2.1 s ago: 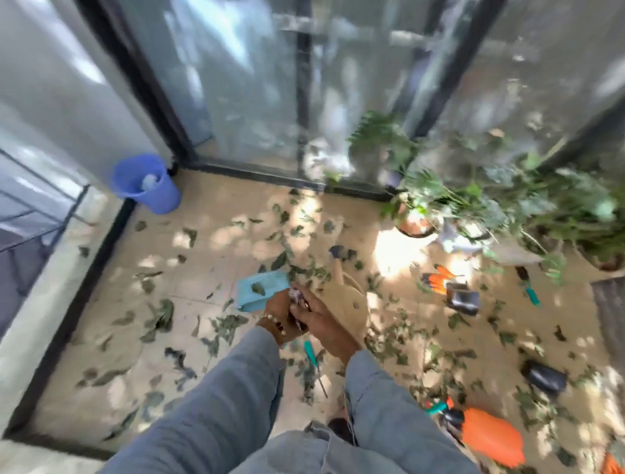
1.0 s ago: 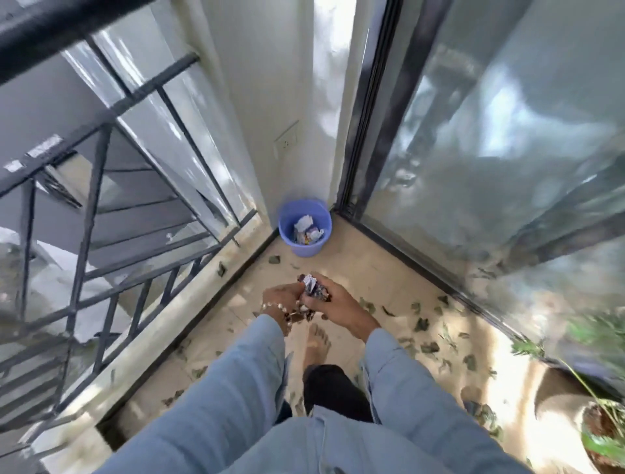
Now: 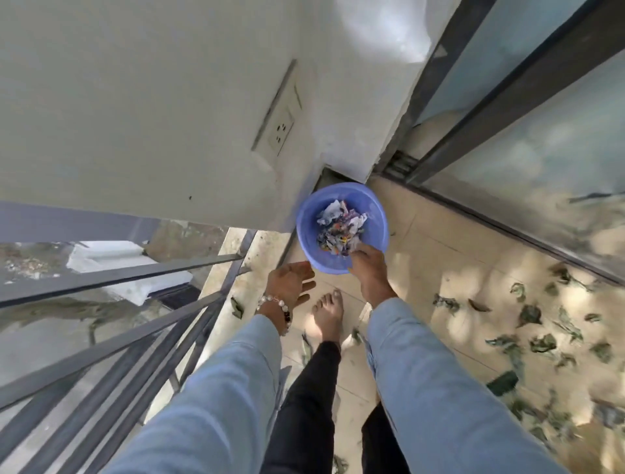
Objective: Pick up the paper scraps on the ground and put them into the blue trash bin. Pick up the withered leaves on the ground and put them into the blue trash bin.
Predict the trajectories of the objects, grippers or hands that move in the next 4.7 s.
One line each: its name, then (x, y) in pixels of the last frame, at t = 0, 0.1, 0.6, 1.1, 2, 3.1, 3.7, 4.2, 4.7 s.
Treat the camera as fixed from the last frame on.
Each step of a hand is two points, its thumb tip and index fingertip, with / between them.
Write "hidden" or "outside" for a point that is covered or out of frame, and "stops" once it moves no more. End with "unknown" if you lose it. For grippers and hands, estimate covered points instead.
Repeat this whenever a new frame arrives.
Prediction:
left hand: (303, 273)/(312, 271) (311, 279)/(319, 276) (480, 374)/(448, 363) outside outside outside outside outside outside
right hand: (350, 253)/(345, 256) (359, 267)/(352, 263) outside/(563, 447) outside outside unknown

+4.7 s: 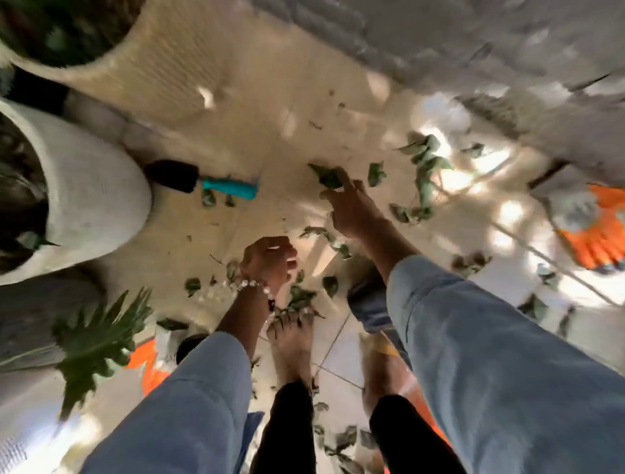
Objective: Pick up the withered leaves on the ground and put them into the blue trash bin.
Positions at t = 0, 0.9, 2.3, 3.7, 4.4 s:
handful of withered leaves with a stem: (328, 177) hidden (377, 218) (342, 267) (184, 312)
left hand: (283, 252)/(291, 246) (306, 210)/(317, 212) (362, 183)/(378, 200) (336, 245)/(348, 245) (174, 278)/(176, 302)
right hand: (339, 214)/(325, 196) (373, 195)/(365, 192) (435, 195)/(417, 181) (342, 266)/(335, 257) (221, 233)/(215, 228)

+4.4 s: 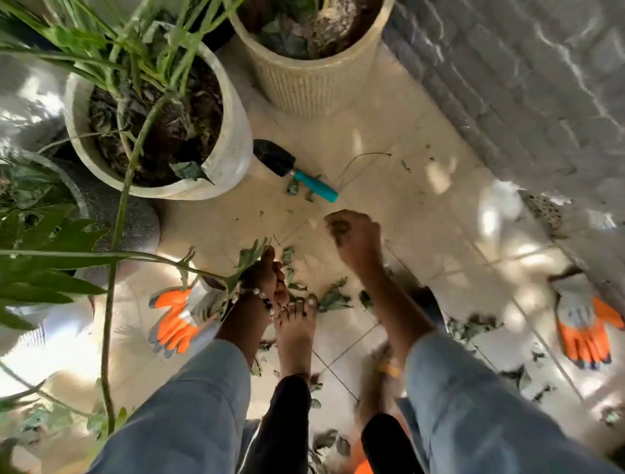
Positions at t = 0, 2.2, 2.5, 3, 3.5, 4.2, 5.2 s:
handful of withered leaves with a stem: (277, 277) (321, 330) (307, 332) (300, 362) (298, 374) (272, 366) (282, 349)
left hand: (269, 245)/(272, 266) (287, 301)/(313, 315) (283, 301)/(300, 326) (275, 335)/(294, 357) (271, 348)/(292, 365) (256, 356)/(278, 343) (270, 332)/(274, 348)
right hand: (329, 224)/(324, 219) (330, 350)/(322, 348) (369, 276)/(374, 262) (357, 303)/(353, 301) (325, 307)/(317, 284) (270, 387)/(260, 372) (258, 262)/(250, 251)

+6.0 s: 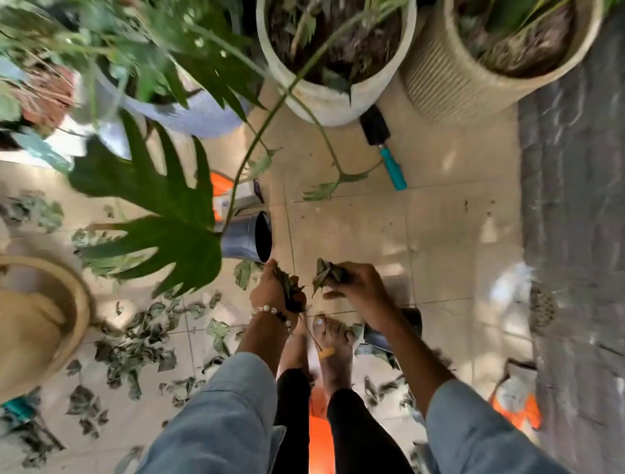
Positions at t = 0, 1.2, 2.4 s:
handful of withered leaves with a stem: (288, 288) (204, 328) (225, 341)
left hand: (276, 261)/(284, 276) (189, 308)/(201, 320) (208, 323)/(215, 337)
right hand: (322, 286)/(321, 273) (289, 242)/(292, 240) (259, 280)/(224, 273)

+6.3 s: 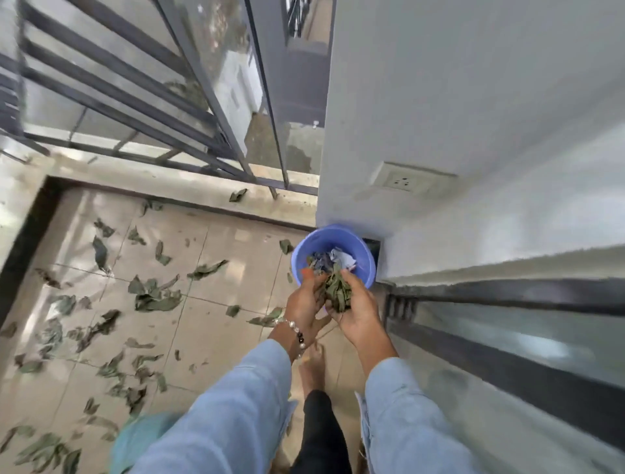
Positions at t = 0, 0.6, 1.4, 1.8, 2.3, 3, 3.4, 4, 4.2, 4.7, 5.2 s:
handful of withered leaves with a stem: (337, 290) (323, 265) (323, 265) hidden hidden hidden hidden hidden hidden hidden hidden
left hand: (309, 268)/(333, 277) (301, 278)/(310, 279) outside outside outside unknown
right hand: (350, 267)/(346, 273) (355, 269)/(348, 279) outside outside outside unknown

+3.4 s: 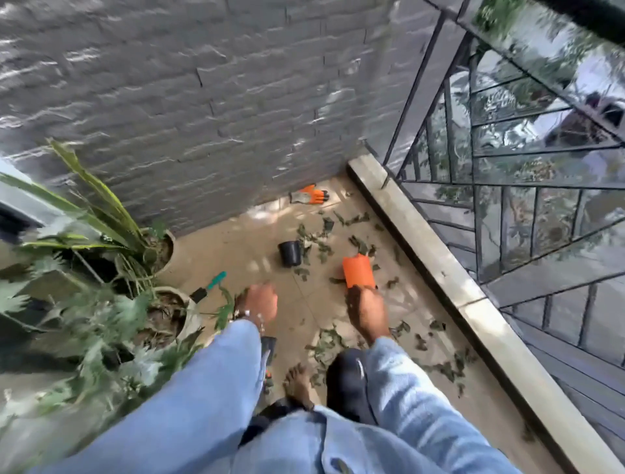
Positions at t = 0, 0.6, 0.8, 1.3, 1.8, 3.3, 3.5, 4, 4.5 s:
small bunch of withered leaves: (302, 274) (302, 274) (302, 274) (302, 274) (303, 272) (310, 225) (302, 219) (287, 214) (291, 210)
left hand: (274, 292)/(275, 288) (294, 212)/(295, 214) (303, 194)/(304, 198) (303, 217)/(303, 221) (294, 236)/(295, 237) (314, 212)/(308, 227) (309, 214)/(306, 219) (289, 212)/(291, 213) (300, 199)/(297, 214)
right hand: (354, 287)/(354, 291) (351, 230)/(350, 234) (353, 212)/(351, 220) (317, 256)/(318, 261) (303, 273)/(307, 275) (312, 229)/(314, 227) (300, 216)/(300, 212) (300, 229)/(300, 223) (303, 210)/(308, 208)

